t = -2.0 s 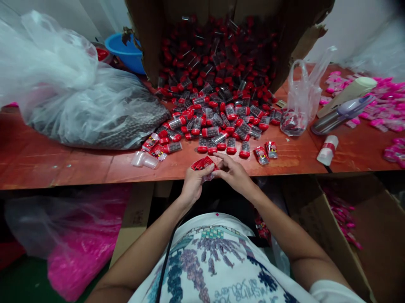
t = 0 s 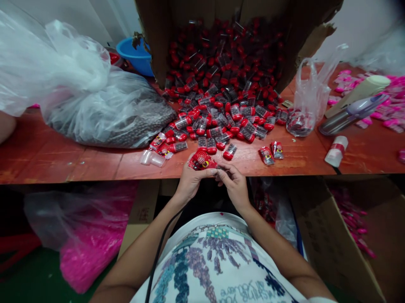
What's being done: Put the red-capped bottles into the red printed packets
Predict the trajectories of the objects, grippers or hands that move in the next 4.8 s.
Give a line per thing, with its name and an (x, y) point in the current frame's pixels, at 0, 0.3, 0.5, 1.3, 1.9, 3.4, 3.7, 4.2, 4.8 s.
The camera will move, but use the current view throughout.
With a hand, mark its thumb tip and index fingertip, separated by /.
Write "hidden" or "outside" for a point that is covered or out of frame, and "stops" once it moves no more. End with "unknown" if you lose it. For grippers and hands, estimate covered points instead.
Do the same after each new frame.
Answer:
stack of red printed packets: (199, 161) (196, 160) (197, 161) (200, 166) (205, 167) (194, 166) (195, 162) (195, 162) (197, 159)
red-capped bottle: (215, 168) (218, 168) (215, 169) (215, 169) (256, 153) stops
red-capped bottle: (230, 151) (230, 151) (230, 151) (230, 151) (230, 151) (217, 168) stops
left hand: (217, 171)/(209, 160) (214, 168)/(209, 163) (213, 169)/(208, 163) (217, 174)/(214, 169) (213, 167)/(211, 163) (204, 160)/(202, 160) (206, 162)/(203, 161) (210, 165)/(204, 164) (212, 167)/(208, 163)
right hand: (219, 171)/(217, 164) (219, 172)/(219, 165) (220, 170)/(220, 164) (215, 178)/(214, 163) (235, 165)/(236, 157) (214, 172)/(209, 165) (214, 174)/(209, 163) (216, 175)/(209, 163) (216, 173)/(213, 166)

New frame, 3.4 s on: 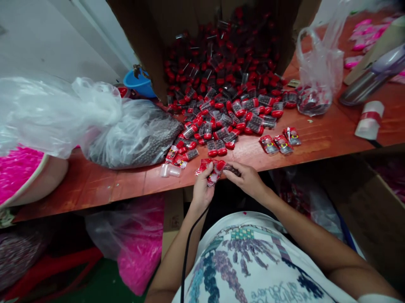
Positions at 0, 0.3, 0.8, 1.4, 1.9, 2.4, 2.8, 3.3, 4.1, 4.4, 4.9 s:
stack of red printed packets: (206, 170) (206, 167) (206, 167) (207, 164) (207, 166) (211, 167) (214, 169) (222, 172) (209, 171) stops
red-capped bottle: (228, 168) (229, 170) (230, 169) (229, 168) (224, 167) (227, 169) (227, 166) (256, 147) (276, 135) stops
red-capped bottle: hidden hidden hidden hidden hidden hidden (230, 140) (230, 140) (230, 140) (230, 140) (240, 149)
left hand: (215, 163)/(213, 163) (217, 165)/(213, 165) (220, 167)/(215, 167) (223, 168)/(218, 165) (224, 172)/(219, 166) (227, 172)/(222, 166) (226, 170)/(223, 164) (230, 169)/(229, 164) (216, 168)/(212, 165) (210, 164)/(208, 163) (210, 162)/(209, 162)
right hand: (226, 172)/(220, 167) (227, 174)/(220, 165) (229, 176)/(220, 165) (228, 174)/(224, 167) (228, 173)/(224, 163) (228, 177)/(225, 160) (232, 173)/(227, 162) (262, 153)/(261, 148) (226, 166)/(216, 157) (238, 141)/(228, 134) (239, 153)/(233, 143)

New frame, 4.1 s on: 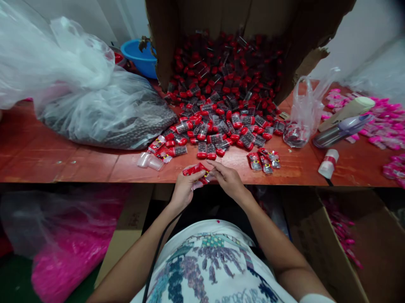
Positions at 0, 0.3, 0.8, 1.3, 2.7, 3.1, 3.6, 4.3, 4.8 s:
red-capped bottle: (222, 148) (222, 148) (230, 159) (222, 170) (218, 176) (221, 177) (225, 181) (222, 175) (221, 177)
left hand: (206, 171)/(202, 167) (199, 167)/(198, 165) (200, 164)/(199, 164) (202, 163)/(203, 163) (217, 177)/(209, 163) (216, 176)/(205, 161) (219, 179)/(205, 162) (208, 167)/(205, 165) (214, 173)/(207, 168)
right hand: (215, 172)/(208, 160) (230, 151)/(223, 141) (229, 163)/(226, 152) (221, 178)/(225, 161) (219, 182)/(218, 173) (221, 184)/(220, 172) (223, 186)/(221, 175) (225, 180)/(222, 168) (220, 184)/(218, 170)

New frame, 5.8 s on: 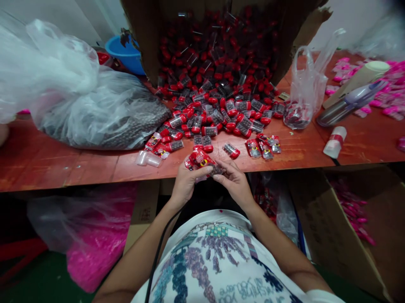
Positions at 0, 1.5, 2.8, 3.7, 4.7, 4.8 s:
stack of red printed packets: (196, 161) (204, 167) (196, 170) (191, 161) (195, 161) (196, 160)
red-capped bottle: (212, 166) (259, 146) stops
red-capped bottle: (231, 151) (231, 151) (218, 166) (211, 167) stops
left hand: (212, 168)/(207, 160) (211, 165)/(209, 160) (197, 157)/(194, 158) (208, 164)/(201, 157) (211, 170)/(205, 159) (213, 170)/(208, 164)
right hand: (215, 176)/(215, 159) (219, 167)/(212, 158) (227, 169)/(221, 163) (219, 177)/(216, 166) stops

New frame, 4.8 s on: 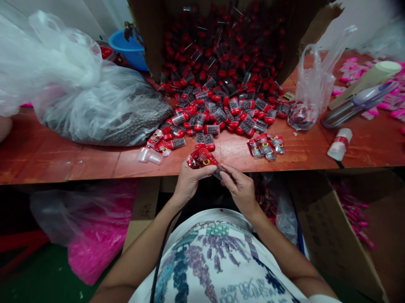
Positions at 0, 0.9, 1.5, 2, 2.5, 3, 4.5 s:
stack of red printed packets: (199, 158) (208, 164) (201, 162) (189, 166) (188, 164) (190, 159) (198, 164)
red-capped bottle: (215, 168) (218, 164) (245, 149) stops
red-capped bottle: (209, 141) (209, 141) (209, 141) (208, 143) (216, 155) (216, 166) (214, 168)
left hand: (216, 169)/(210, 162) (219, 167)/(216, 163) (213, 161)/(210, 158) (195, 159)/(191, 158) (193, 156)/(190, 156) (198, 157)/(194, 152) (212, 168)/(207, 155)
right hand: (222, 176)/(220, 165) (223, 169)/(221, 167) (216, 166)/(214, 156) (215, 145)/(204, 140) (218, 159)/(215, 155) (220, 162)/(215, 164) (217, 175)/(216, 159)

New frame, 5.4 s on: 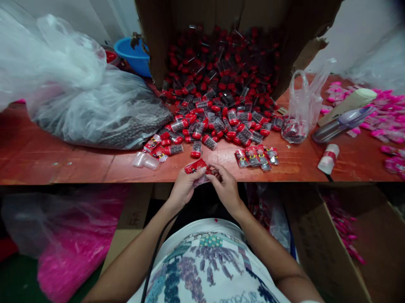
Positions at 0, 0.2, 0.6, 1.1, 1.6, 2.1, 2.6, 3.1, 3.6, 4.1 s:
stack of red printed packets: (198, 170) (193, 168) (187, 172) (181, 175) (186, 171) (187, 167) (187, 169) (191, 168) (195, 170) (197, 170)
red-capped bottle: (196, 149) (196, 149) (196, 149) (200, 162) (205, 176) (210, 174) (212, 175) stops
left hand: (207, 169)/(205, 164) (203, 168)/(200, 164) (193, 166)/(190, 163) (181, 162)/(179, 163) (193, 162)/(190, 164) (202, 168)/(197, 167) (205, 173)/(194, 162) (208, 175)/(202, 163) (210, 178)/(206, 171) (211, 174)/(207, 167)
right hand: (210, 176)/(209, 163) (208, 172)/(205, 157) (200, 165)/(193, 156) (201, 165)/(196, 159) (203, 179)/(202, 171) (207, 178)/(209, 172) (211, 179)/(209, 171) (211, 178)/(212, 170) (213, 178)/(213, 172) (214, 181)/(215, 163)

